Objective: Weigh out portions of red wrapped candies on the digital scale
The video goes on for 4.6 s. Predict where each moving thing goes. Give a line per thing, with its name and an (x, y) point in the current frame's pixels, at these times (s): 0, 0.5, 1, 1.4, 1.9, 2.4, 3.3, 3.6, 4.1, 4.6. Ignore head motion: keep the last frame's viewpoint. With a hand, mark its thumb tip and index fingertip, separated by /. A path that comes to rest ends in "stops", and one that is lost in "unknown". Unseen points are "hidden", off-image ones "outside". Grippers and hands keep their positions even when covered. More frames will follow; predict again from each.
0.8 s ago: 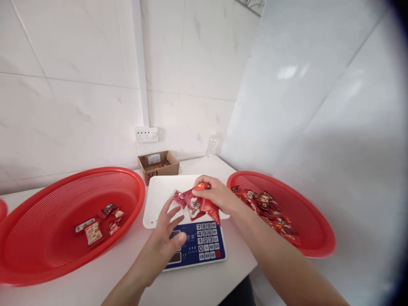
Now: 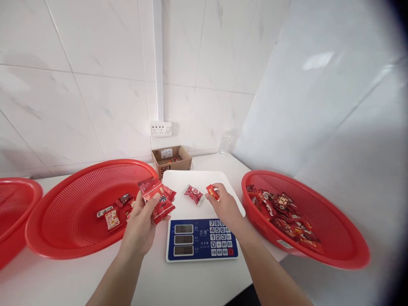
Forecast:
small orange-red candy: (212, 191) (213, 199) (214, 200) stops
red candy packet with pale print: (152, 192) (157, 192) (168, 198) (179, 202) (193, 199) (205, 187) stops
red candy packet with round white logo: hidden hidden hidden hidden hidden hidden (210, 220) (206, 207) stops
red candy packet with gold lettering: (167, 195) (171, 197) (180, 204) (181, 206) (181, 210) (177, 208) (194, 235) (178, 213) (157, 199) (181, 216)
dark red packet with white picture: (147, 185) (152, 186) (162, 189) (173, 194) (170, 196) (166, 193) (184, 230) (171, 200) (143, 188) (173, 201)
left hand: (161, 192)/(157, 187) (165, 194)/(161, 187) (176, 198)/(171, 188) (182, 202)/(179, 191) (176, 197)/(178, 192) (171, 196)/(173, 190) (196, 235)/(203, 230) (178, 205)/(180, 199) (148, 188)/(150, 185) (180, 205)/(180, 200)
right hand: (207, 193)/(208, 187) (215, 195)/(212, 188) (201, 205)/(196, 195) (182, 224)/(185, 198) (194, 211)/(192, 191) (204, 188)/(207, 183) (217, 211)/(212, 214) (215, 202)/(212, 202) (248, 201)/(243, 196) (198, 241)/(197, 212)

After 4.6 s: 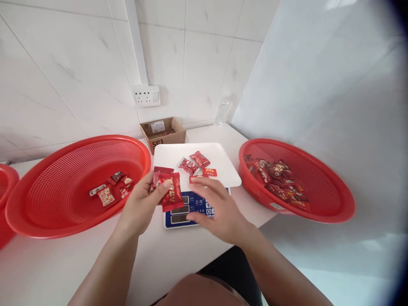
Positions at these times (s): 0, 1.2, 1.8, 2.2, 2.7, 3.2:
red candy packet with gold lettering: (171, 191) (181, 180) stops
dark red packet with white picture: (161, 177) (123, 169) (137, 175) (171, 194) (184, 217) (192, 217)
left hand: (169, 180)/(169, 175) (132, 170)/(128, 168) (140, 170)/(138, 169) (174, 199)/(173, 194) (194, 225)/(182, 221) (195, 225)/(176, 234)
right hand: (190, 213)/(188, 185) (228, 174)/(222, 167) (241, 181)/(234, 173) (207, 194)/(200, 184) (193, 219)/(206, 229) (195, 219)/(209, 230)

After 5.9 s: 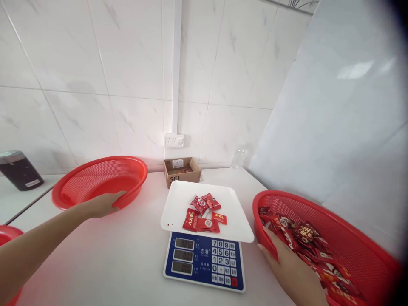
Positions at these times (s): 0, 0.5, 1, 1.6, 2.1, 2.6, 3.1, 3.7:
red candy packet with white ends: (199, 204) (199, 204) (199, 204) (199, 204) (204, 206) (159, 186) (149, 208) (149, 208)
small orange-red candy: (219, 218) (219, 218) (219, 218) (219, 218) (219, 218) (219, 218) (219, 218) (221, 209)
red candy packet with round white logo: (208, 224) (208, 224) (208, 224) (208, 224) (208, 224) (208, 224) (208, 224) (215, 210)
red candy packet with gold lettering: (191, 219) (191, 219) (191, 219) (192, 221) (194, 223) (144, 208) (123, 222) (123, 222)
red plastic basket: (101, 183) (106, 192) (113, 205) stops

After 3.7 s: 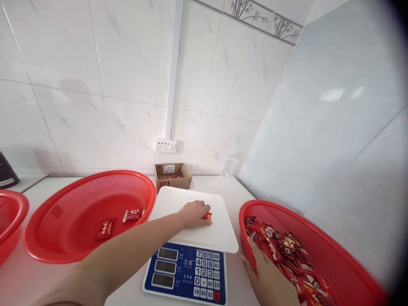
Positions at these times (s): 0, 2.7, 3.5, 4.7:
small orange-red candy: (208, 217) (118, 234) stops
red candy packet with pale print: (203, 211) (110, 210) stops
red candy packet with round white logo: (200, 218) (108, 239) stops
red and gold snack packet: hidden (275, 226) (197, 187) (197, 222)
left hand: (209, 220)/(209, 213) (157, 260)/(169, 240) (158, 255)/(168, 236) (157, 252)/(167, 236)
right hand: (248, 254)/(249, 239) (271, 233)/(268, 220) (186, 190)/(192, 185) (199, 212)/(198, 208)

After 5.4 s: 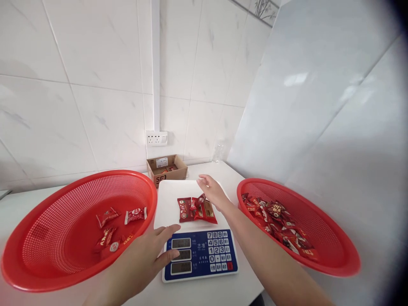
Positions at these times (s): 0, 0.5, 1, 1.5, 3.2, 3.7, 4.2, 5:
small dark red and white candy: (201, 199) (201, 199) (201, 199) (193, 194) (200, 196) stops
small red candy: (194, 204) (197, 206) (199, 214) stops
left hand: (176, 247)/(179, 228) (175, 247)/(179, 227) (175, 248)/(179, 227) (173, 248)/(179, 227) (171, 245)/(176, 223) (171, 244)/(177, 224) (172, 242)/(172, 220) (169, 241)/(170, 219)
right hand: (199, 180)/(196, 177) (208, 208)/(194, 204) (204, 199)/(196, 199) (199, 201)/(195, 205) (266, 237)/(250, 229) unknown

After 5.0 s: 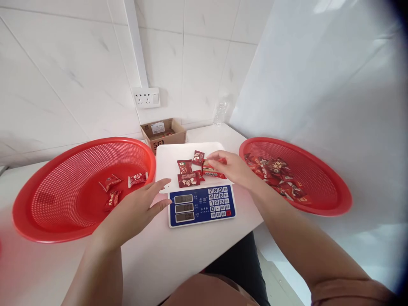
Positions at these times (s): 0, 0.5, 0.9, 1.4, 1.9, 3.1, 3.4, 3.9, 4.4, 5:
maroon candy packet with white print: (188, 180) (188, 180) (188, 180) (187, 181) (194, 159) stops
slim orange-red candy with yellow lettering: (221, 160) (225, 177) (186, 195) (159, 177) (160, 177) (202, 182) (212, 178) (197, 198) (191, 208) (176, 185)
left hand: (168, 199)/(169, 180) (169, 199)/(170, 181) (188, 202)/(190, 184) (159, 179)/(158, 176) (160, 179)/(159, 176) (165, 189)/(168, 188) (161, 184)/(162, 186) (183, 204)/(185, 196) (184, 206)/(170, 221) (168, 191)/(161, 203)
right hand: (209, 161)/(206, 161) (217, 178)/(216, 172) (192, 189)/(182, 180) (193, 180)/(188, 169) (198, 163)/(193, 156) (208, 184)/(207, 190) (220, 179)/(216, 182) (205, 197)/(205, 203) (198, 205)/(199, 212) (208, 171)/(204, 163)

